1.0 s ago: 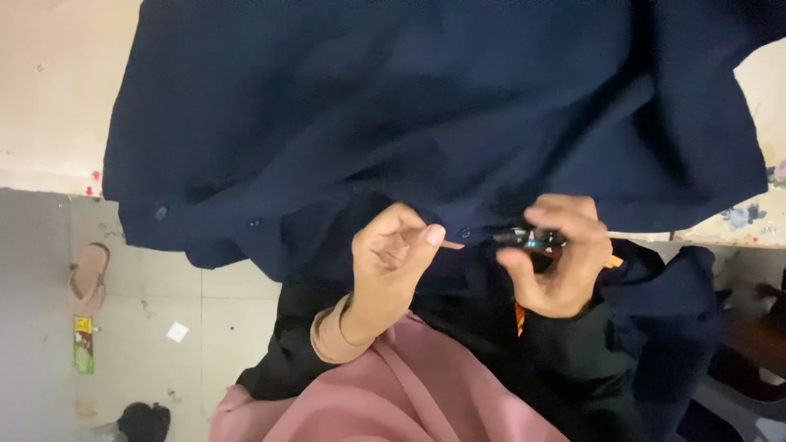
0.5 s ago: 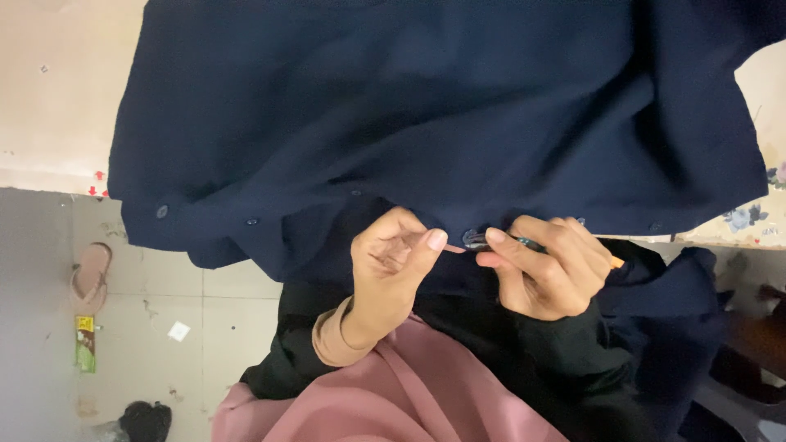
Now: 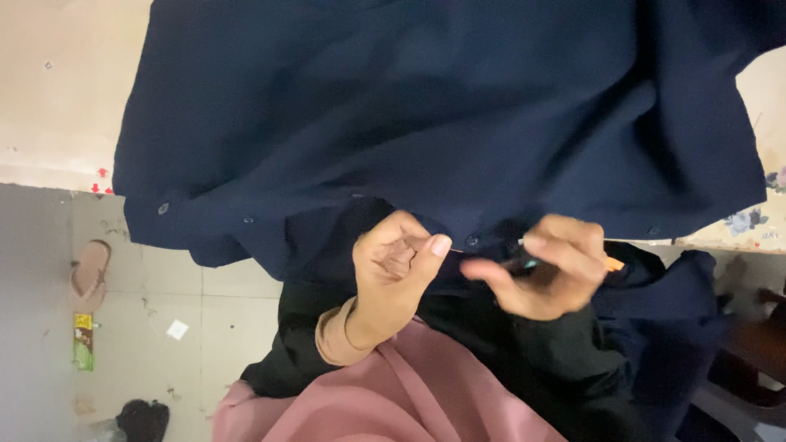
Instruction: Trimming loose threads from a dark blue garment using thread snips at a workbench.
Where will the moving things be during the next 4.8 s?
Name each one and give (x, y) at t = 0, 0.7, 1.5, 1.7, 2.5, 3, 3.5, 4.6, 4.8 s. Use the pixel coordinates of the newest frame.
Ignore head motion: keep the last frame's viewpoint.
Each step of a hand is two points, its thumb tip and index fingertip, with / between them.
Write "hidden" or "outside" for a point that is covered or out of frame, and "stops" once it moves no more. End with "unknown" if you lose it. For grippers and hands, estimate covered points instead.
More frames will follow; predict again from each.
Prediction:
dark blue buttoned garment: (461, 123) (470, 104) (484, 102) (478, 104) (486, 117) (486, 115) stops
black and teal thread snips: (522, 262) (558, 231) (539, 230) (541, 264) (536, 244) (539, 252) (600, 236) (567, 245) (558, 248)
left hand: (446, 240)/(436, 245) (466, 187)/(455, 220) (445, 204)/(435, 214) (413, 183)/(404, 179) (450, 227)/(453, 201) (454, 230)/(456, 204) (471, 166)/(518, 203) (489, 196)/(506, 178) (484, 209)/(495, 195)
right hand: (490, 252)/(517, 238) (513, 199)/(509, 206) (509, 217)/(537, 189) (540, 222)/(537, 225) (509, 243)/(527, 213) (505, 250)/(514, 238) (568, 223)/(554, 245) (540, 246)/(570, 222) (527, 253)/(542, 233)

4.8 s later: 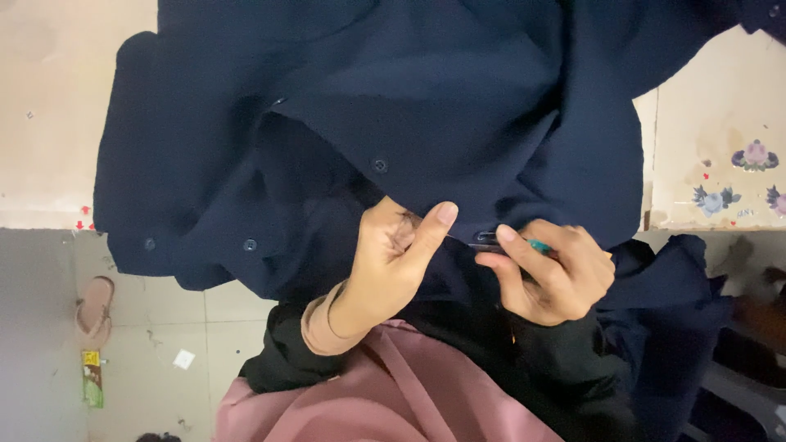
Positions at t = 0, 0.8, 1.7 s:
dark blue buttoned garment: (436, 119) (430, 110) (426, 106)
black and teal thread snips: (516, 244) (561, 241) (528, 294)
left hand: (444, 213)/(453, 199) (419, 158)/(479, 186) (443, 200)/(436, 212)
right hand: (488, 251)/(500, 231) (537, 215)/(533, 219) (479, 292)/(488, 262)

